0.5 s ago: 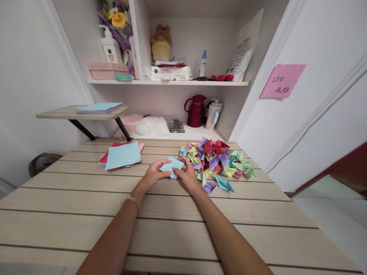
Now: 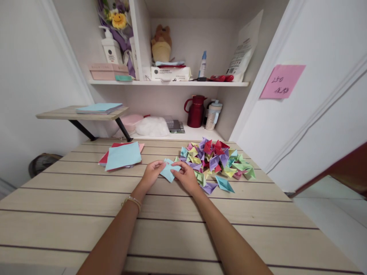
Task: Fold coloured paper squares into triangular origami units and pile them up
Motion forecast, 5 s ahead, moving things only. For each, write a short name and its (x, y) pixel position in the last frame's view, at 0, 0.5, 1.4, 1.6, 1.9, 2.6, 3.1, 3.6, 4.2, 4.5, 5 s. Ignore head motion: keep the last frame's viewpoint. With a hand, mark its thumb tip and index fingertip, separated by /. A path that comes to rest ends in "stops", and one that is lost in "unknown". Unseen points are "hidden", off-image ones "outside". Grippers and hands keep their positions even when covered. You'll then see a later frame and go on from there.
light blue folded origami unit: (169, 170) (170, 169) (171, 170) (171, 168) (174, 167) (177, 165) (173, 170) (170, 168) (172, 170) (169, 161) (178, 158)
left hand: (167, 165)/(167, 163) (171, 171)/(171, 163) (171, 170)/(173, 173) (171, 172)/(174, 169) (171, 171)/(174, 167) (172, 173)/(174, 166) (171, 172)/(174, 162) (166, 166)/(167, 165) (171, 172)/(169, 167) (165, 165)/(166, 164) (167, 168)/(168, 166)
right hand: (172, 171)/(173, 165) (172, 172)/(171, 164) (174, 168)/(177, 164) (176, 165)/(180, 161) (175, 165)/(176, 163) (176, 170)/(175, 162) (178, 171)/(172, 161) (171, 171)/(170, 163) (177, 170)/(174, 167) (165, 176)/(163, 165) (177, 164)/(176, 162)

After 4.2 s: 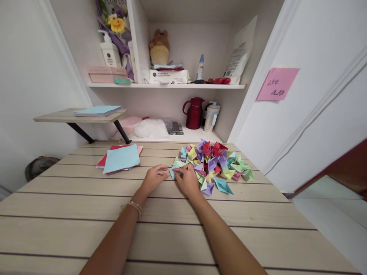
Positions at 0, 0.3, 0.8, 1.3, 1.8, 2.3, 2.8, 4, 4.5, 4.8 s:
light blue folded origami unit: (171, 173) (168, 164) (177, 160) (171, 161) (170, 166) (169, 168) (169, 169) (169, 171) (173, 171) (169, 172)
left hand: (170, 174)/(168, 169) (164, 168)/(165, 166) (166, 170)/(167, 168) (168, 173)/(166, 165) (170, 174)/(166, 165) (165, 167)/(163, 163) (163, 171)/(164, 162) (167, 168)/(167, 169) (171, 175)/(170, 166) (168, 169)/(167, 168)
right hand: (176, 172)/(173, 169) (164, 179)/(162, 168) (176, 167)/(175, 164) (173, 173)/(171, 168) (172, 175)/(168, 169) (178, 171)/(172, 168) (175, 168)/(178, 166) (173, 169)/(170, 170) (176, 168)/(175, 167) (171, 172)/(172, 164)

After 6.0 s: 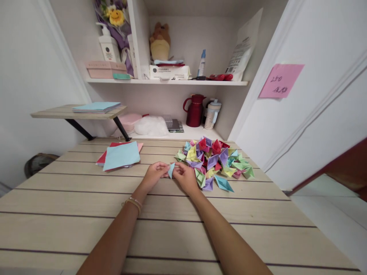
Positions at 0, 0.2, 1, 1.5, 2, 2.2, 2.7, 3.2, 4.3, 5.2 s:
light blue folded origami unit: (171, 170) (172, 170) (171, 170) (169, 170) (171, 168) (171, 166) (164, 171) (168, 167) (178, 162) (191, 161)
left hand: (171, 168)/(168, 168) (171, 166)/(169, 169) (172, 174)/(174, 169) (170, 173)/(173, 167) (170, 167)/(169, 161) (170, 166)/(170, 161) (169, 166)/(166, 168) (168, 165)/(166, 165) (137, 160)/(138, 158) (140, 157)/(138, 159)
right hand: (173, 171)/(170, 166) (177, 169)/(172, 166) (175, 170)/(172, 168) (174, 171)/(172, 171) (175, 168)/(174, 169) (176, 167)/(175, 167) (168, 174)/(169, 169) (172, 169)/(170, 164) (174, 168)/(177, 155) (186, 162)/(188, 153)

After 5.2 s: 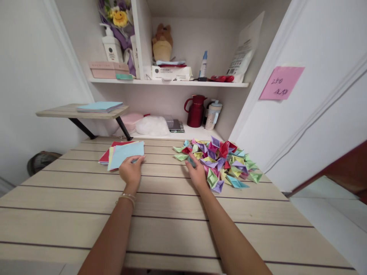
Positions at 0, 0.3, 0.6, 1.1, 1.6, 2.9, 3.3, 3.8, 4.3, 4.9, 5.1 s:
light blue paper square: (127, 154) (125, 154) (129, 149) (178, 154) (176, 159) (168, 158) (170, 153) (171, 154) (171, 160) (177, 168) (172, 164)
left hand: (142, 156)/(140, 158) (135, 154)/(135, 154) (137, 153)/(138, 153) (172, 171)/(170, 164) (167, 164)/(165, 162) (170, 168)/(166, 163) (167, 163)/(164, 159) (167, 164)/(167, 164) (161, 164)/(165, 158) (169, 165)/(171, 163) (167, 164)/(166, 162)
right hand: (187, 162)/(189, 153) (185, 164)/(184, 156) (180, 167)/(181, 155) (179, 169)/(179, 158) (185, 160)/(182, 159) (177, 164)/(179, 161) (174, 167)/(174, 168) (174, 167)/(182, 154) (174, 170)/(178, 159) (176, 171)/(174, 165) (174, 171)/(182, 153)

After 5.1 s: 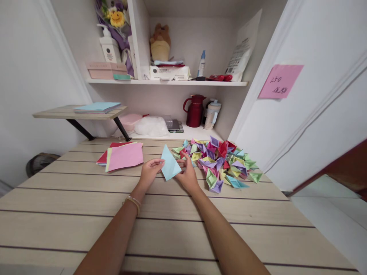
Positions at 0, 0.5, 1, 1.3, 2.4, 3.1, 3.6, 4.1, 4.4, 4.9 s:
light blue paper square: (170, 164) (171, 158) (168, 158) (169, 160) (172, 167) (171, 176) (165, 171) (168, 166) (170, 170) (171, 167)
left hand: (166, 165)/(164, 162) (167, 165)/(166, 163) (166, 164)/(162, 160) (166, 164)/(163, 160) (167, 165)/(167, 163) (169, 166)/(172, 165) (165, 164)/(159, 161) (168, 166)/(168, 163) (168, 165)/(170, 162) (166, 163)/(164, 165)
right hand: (172, 172)/(180, 153) (174, 166)/(174, 168) (176, 164)/(174, 165) (175, 166)/(173, 166) (173, 169)/(171, 165) (177, 173)/(169, 168) (173, 175)/(167, 167) (175, 167)/(172, 164) (173, 169)/(172, 163) (178, 164)/(177, 167)

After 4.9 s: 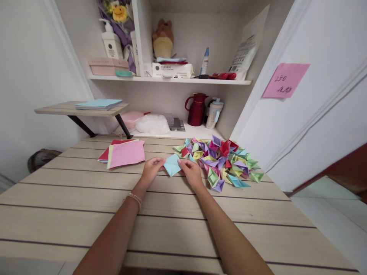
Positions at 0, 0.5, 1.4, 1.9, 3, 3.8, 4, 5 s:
light blue paper square: (172, 165) (168, 171) (171, 170) (174, 169) (175, 159) (177, 157) (173, 160) (174, 163)
left hand: (167, 161)/(165, 162) (169, 164)/(165, 161) (171, 165)/(173, 160) (172, 167)/(170, 164) (171, 163)/(168, 165) (173, 166)/(174, 166) (171, 163)/(171, 162) (173, 167)/(170, 162)
right hand: (179, 162)/(179, 166) (173, 168)/(173, 162) (170, 174)/(169, 169) (174, 167)/(177, 163) (175, 165)/(178, 164) (175, 163)/(175, 165) (174, 166)/(174, 170) (177, 163)/(179, 160)

